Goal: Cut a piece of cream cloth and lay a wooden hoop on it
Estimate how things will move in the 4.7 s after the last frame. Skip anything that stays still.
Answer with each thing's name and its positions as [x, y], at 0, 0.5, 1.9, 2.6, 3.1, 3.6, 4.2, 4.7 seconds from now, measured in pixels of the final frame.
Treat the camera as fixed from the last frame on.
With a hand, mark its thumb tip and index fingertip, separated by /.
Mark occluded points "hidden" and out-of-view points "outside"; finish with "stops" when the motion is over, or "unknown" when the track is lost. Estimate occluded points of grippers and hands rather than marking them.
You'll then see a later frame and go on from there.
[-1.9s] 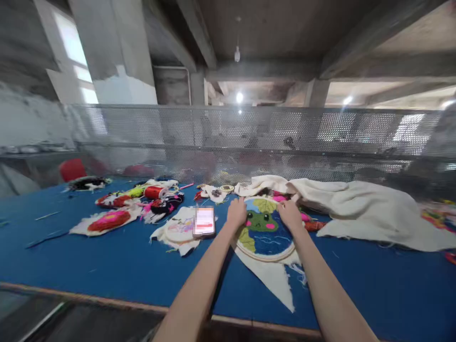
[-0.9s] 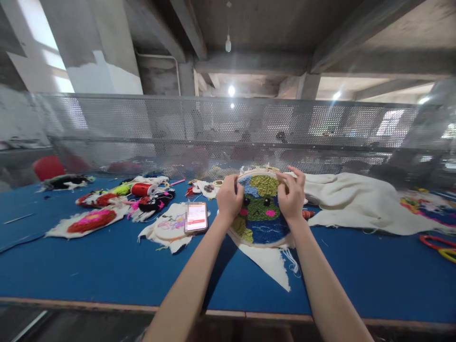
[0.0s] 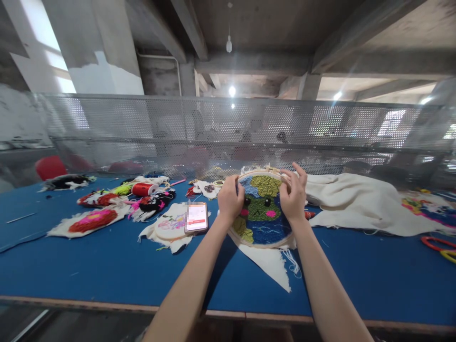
left hand: [239, 184]/[241, 177] [240, 185]/[241, 177] [240, 185]/[241, 177] [250, 185]/[249, 169] [248, 185]/[246, 171] [248, 185]/[246, 171] [250, 185]/[248, 172] [269, 172]/[255, 180]
right hand: [286, 184]/[280, 172] [285, 184]/[280, 171] [286, 184]/[281, 172] [283, 184]/[278, 166] [280, 184]/[276, 172] [280, 185]/[274, 176] [279, 179]/[278, 166] [277, 161]/[275, 171]

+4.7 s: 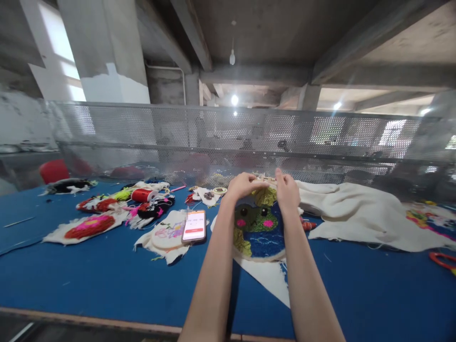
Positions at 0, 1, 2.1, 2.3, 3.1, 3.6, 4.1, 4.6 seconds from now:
left hand: [269, 181]/[256, 188] [264, 185]/[249, 187] [267, 188]/[250, 188] [267, 188]/[251, 188] [264, 177]/[262, 179] [263, 176]/[262, 178] [264, 177]/[262, 179] [260, 176]/[259, 178]
right hand: [278, 170]/[276, 180] [266, 186]/[264, 173] [269, 185]/[271, 162] [274, 173]/[273, 161] [268, 181]/[267, 171] [270, 178]/[270, 171] [269, 181]/[268, 176] [269, 177]/[270, 179]

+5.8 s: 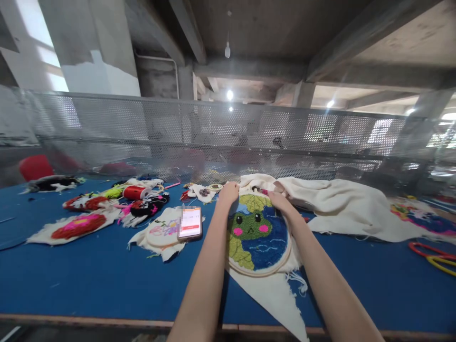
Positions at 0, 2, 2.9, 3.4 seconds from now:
earth-face embroidered cloth: [258, 235] [253, 246] stops
wooden outer hoop with screw: [259, 234] [253, 242] [258, 243] [311, 198]
right hand: [263, 193]/[264, 192] [266, 217]/[270, 221] [272, 211]/[274, 212] [346, 204]/[339, 205]

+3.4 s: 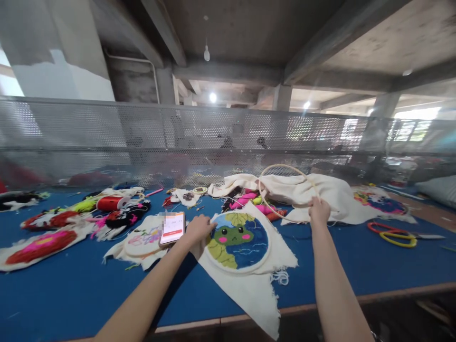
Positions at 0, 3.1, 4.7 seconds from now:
earth-face embroidered cloth: [239, 245] [231, 209] [133, 203]
wooden outer hoop with screw: [286, 193] [299, 218] [299, 218]
left hand: [216, 220]/[210, 225] [209, 207]/[209, 209] [182, 212]/[180, 207]
right hand: [314, 195]/[310, 196] [243, 195]/[242, 186] [238, 199]/[237, 198]

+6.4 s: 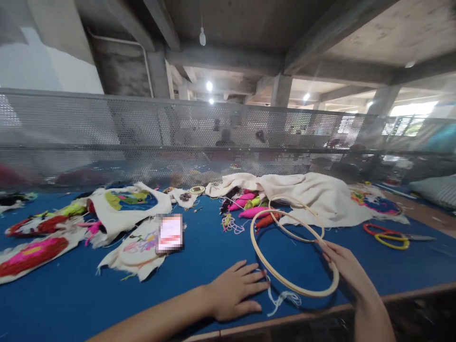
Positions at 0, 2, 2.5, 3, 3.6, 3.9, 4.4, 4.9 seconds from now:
wooden outer hoop with screw: [297, 219] [199, 182] hidden hidden [194, 198] stops
plain wooden inner hoop: [294, 252] [241, 273] stops
large cream cloth: [310, 197] [310, 197] [310, 197] [304, 188] [291, 235] [262, 232] [251, 231] [252, 234]
red and yellow scissors: [393, 237] [393, 237] [393, 237] [393, 237] [393, 237] [393, 237] [392, 235] [344, 252]
left hand: [259, 305]/[270, 279] [188, 186]/[188, 186] unknown
right hand: [316, 242]/[313, 246] [257, 207]/[255, 198] [286, 222]/[287, 218] [310, 194]/[308, 199] [243, 308]/[237, 290] [364, 230]/[364, 227] [373, 236]/[372, 238] [337, 260]/[334, 264]

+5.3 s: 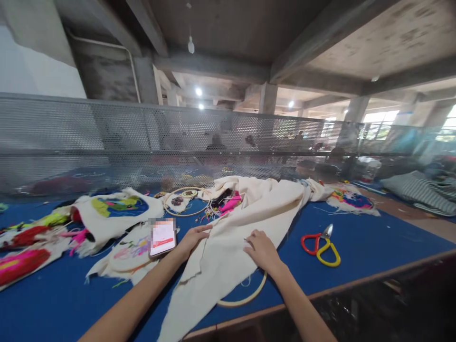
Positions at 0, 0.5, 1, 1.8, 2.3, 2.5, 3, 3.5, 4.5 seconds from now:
large cream cloth: [239, 233] [234, 232] [235, 233] [235, 233] [239, 230] [237, 229] [251, 243] [255, 244] [256, 254]
left hand: [210, 234]/[213, 226] [211, 236]/[214, 227] [210, 236]/[214, 227] [217, 245]/[215, 230] [202, 243]/[211, 240] [198, 237]/[208, 234] [201, 239]/[204, 239] [196, 252]/[196, 250] [227, 274]/[226, 257]
right hand: [246, 246]/[245, 243] [252, 227]/[251, 231] [248, 239]/[247, 242] [238, 220]/[232, 211] [274, 256]/[266, 253] [271, 249]/[267, 252] [283, 310]/[268, 298] [271, 322]/[255, 306] [262, 262]/[253, 252]

